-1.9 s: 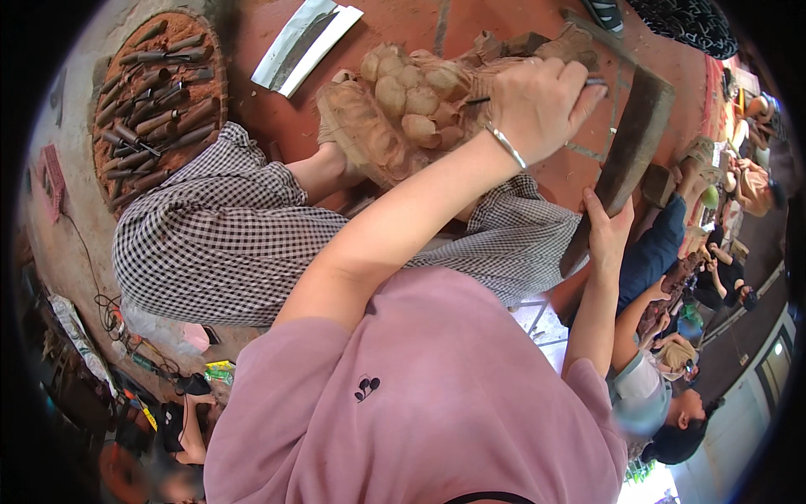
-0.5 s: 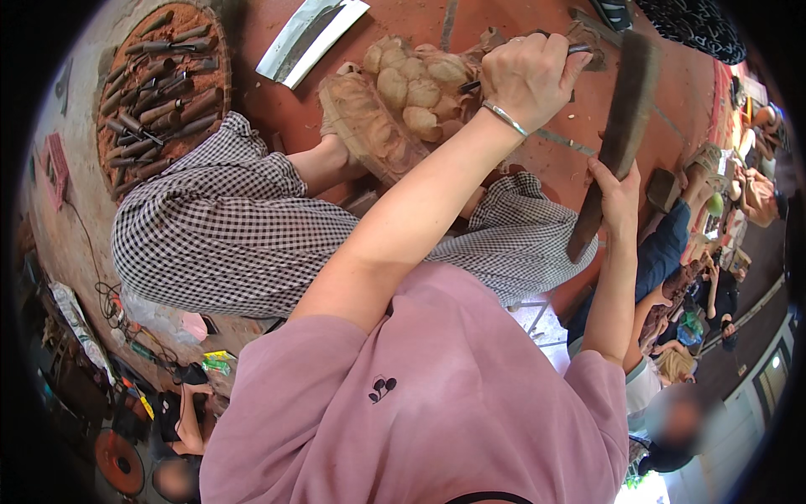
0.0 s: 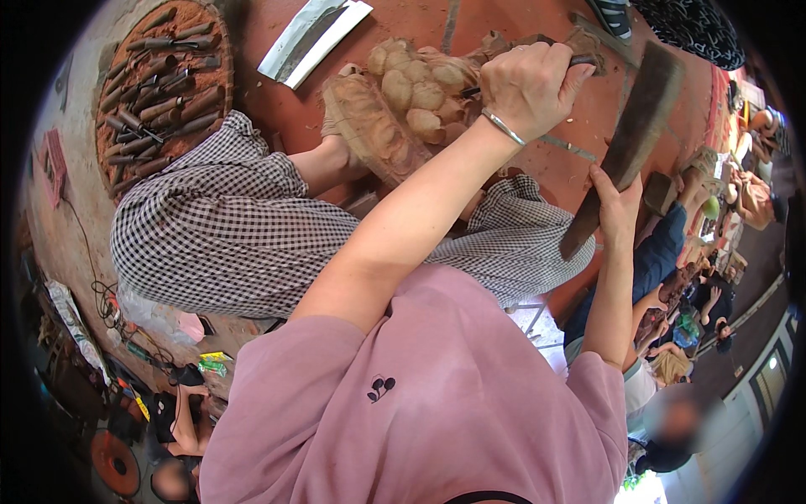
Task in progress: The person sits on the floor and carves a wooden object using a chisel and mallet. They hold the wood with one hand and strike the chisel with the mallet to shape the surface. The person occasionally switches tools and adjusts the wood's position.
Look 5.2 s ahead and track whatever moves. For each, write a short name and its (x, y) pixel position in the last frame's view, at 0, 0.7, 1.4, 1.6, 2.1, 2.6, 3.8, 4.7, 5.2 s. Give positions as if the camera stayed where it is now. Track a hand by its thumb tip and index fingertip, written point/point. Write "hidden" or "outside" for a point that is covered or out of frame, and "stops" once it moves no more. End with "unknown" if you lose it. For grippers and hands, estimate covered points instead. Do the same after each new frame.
metal carving chisel: (529, 74) (529, 75) (520, 73) (564, 118) (531, 72) (520, 71) (524, 69) (520, 65) (513, 65)
long dark wooden mallet: (628, 144) (631, 116) (615, 110) (641, 123) (644, 131) (620, 102) (644, 125) (625, 105) (628, 103)
left hand: (587, 71)/(559, 68) (581, 66)/(558, 64) (567, 59)/(552, 59) (621, 107)/(604, 98) (582, 53)/(562, 56) (574, 55)/(549, 59) (581, 48)/(551, 51) (574, 49)/(547, 52) (566, 48)/(543, 53)
right hand: (593, 167)/(605, 151) (604, 160)/(622, 137) (602, 168)/(622, 134) (604, 169)/(620, 150) (608, 167)/(619, 161) (605, 152)/(619, 139) (608, 162)/(627, 138) (614, 158)/(632, 139) (614, 160)/(632, 139)

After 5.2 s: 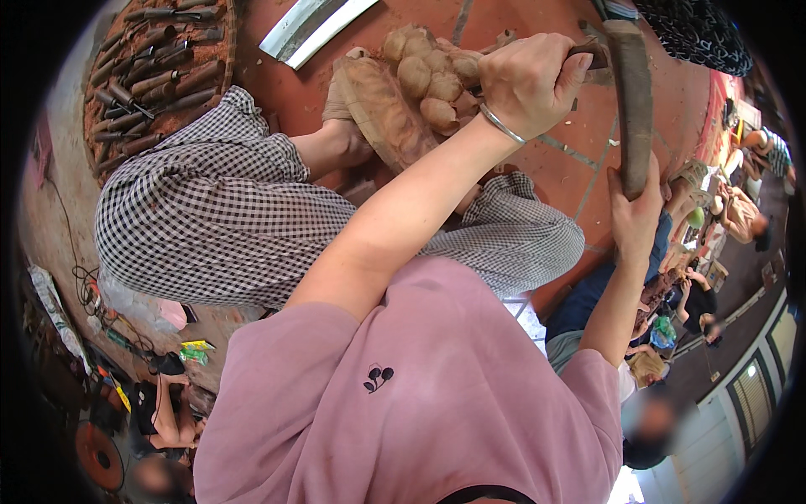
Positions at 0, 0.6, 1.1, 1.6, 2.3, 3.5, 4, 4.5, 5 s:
metal carving chisel: (535, 68) (550, 96) (547, 87) (546, 87) (541, 82) (541, 79) (547, 73) (543, 68) (540, 68)
long dark wooden mallet: (635, 116) (649, 151) (650, 154) (634, 149) (636, 155) (640, 159) (661, 144) (638, 122) (638, 115)
left hand: (590, 59)/(565, 60) (614, 113)/(589, 103) (610, 87)/(586, 78) (606, 84)/(583, 75) (602, 81)/(574, 76) (605, 80)/(582, 75) (614, 66)/(584, 67) (608, 60)/(578, 61) (604, 65)/(572, 64)
right hand: (615, 168)/(634, 150) (607, 175)/(619, 172) (603, 174)/(617, 172) (594, 177)/(612, 169) (588, 173)/(604, 165) (594, 178)/(608, 177) (614, 158)/(628, 152) (605, 160)/(621, 153) (607, 155)/(625, 145)

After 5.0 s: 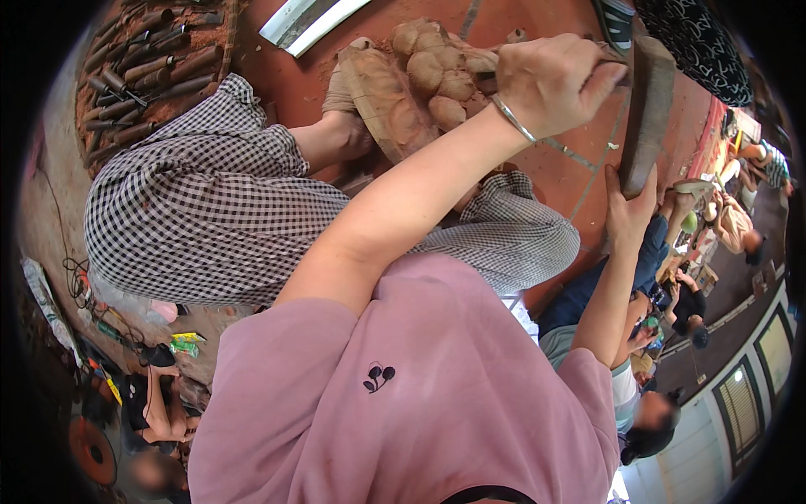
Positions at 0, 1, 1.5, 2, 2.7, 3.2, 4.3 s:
metal carving chisel: (554, 73) (560, 83) (556, 87) (566, 97) (560, 88) stops
long dark wooden mallet: (645, 126) (652, 157) (637, 157) (652, 161) (641, 156) (647, 160) (656, 166)
left hand: (620, 77)/(587, 72) (625, 91)/(593, 85) (619, 94)/(587, 86) (628, 113)/(599, 99) (624, 99)/(598, 88) stops
right hand: (611, 163)/(630, 154) (603, 170)/(616, 168) (593, 172)/(607, 170) (600, 173)/(615, 168) (597, 172)/(615, 167) (595, 171)/(614, 164) (602, 173)/(616, 170)

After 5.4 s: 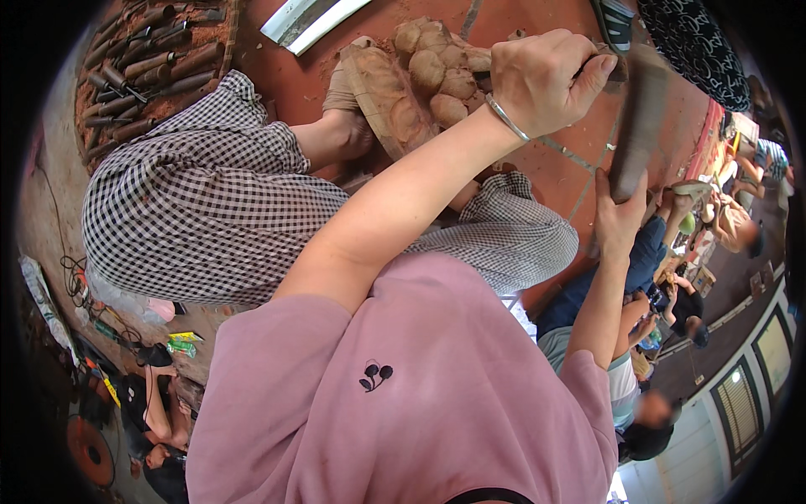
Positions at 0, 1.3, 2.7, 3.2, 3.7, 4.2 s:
metal carving chisel: (552, 71) (538, 45) (553, 70) (549, 64) (545, 45) (564, 78)
long dark wooden mallet: (636, 132) (698, 108) (672, 122) (678, 129) (669, 109) (666, 126)
left hand: (614, 66)/(584, 64) (589, 13)/(569, 34) (617, 55)/(586, 76) (608, 38)/(577, 64) (601, 17)/(570, 48) (643, 78)/(604, 83)
right hand: (601, 170)/(621, 159) (642, 134)/(660, 116) (622, 151)/(642, 139) (619, 143)/(640, 132) (625, 141)/(644, 130) (616, 153)/(631, 145)

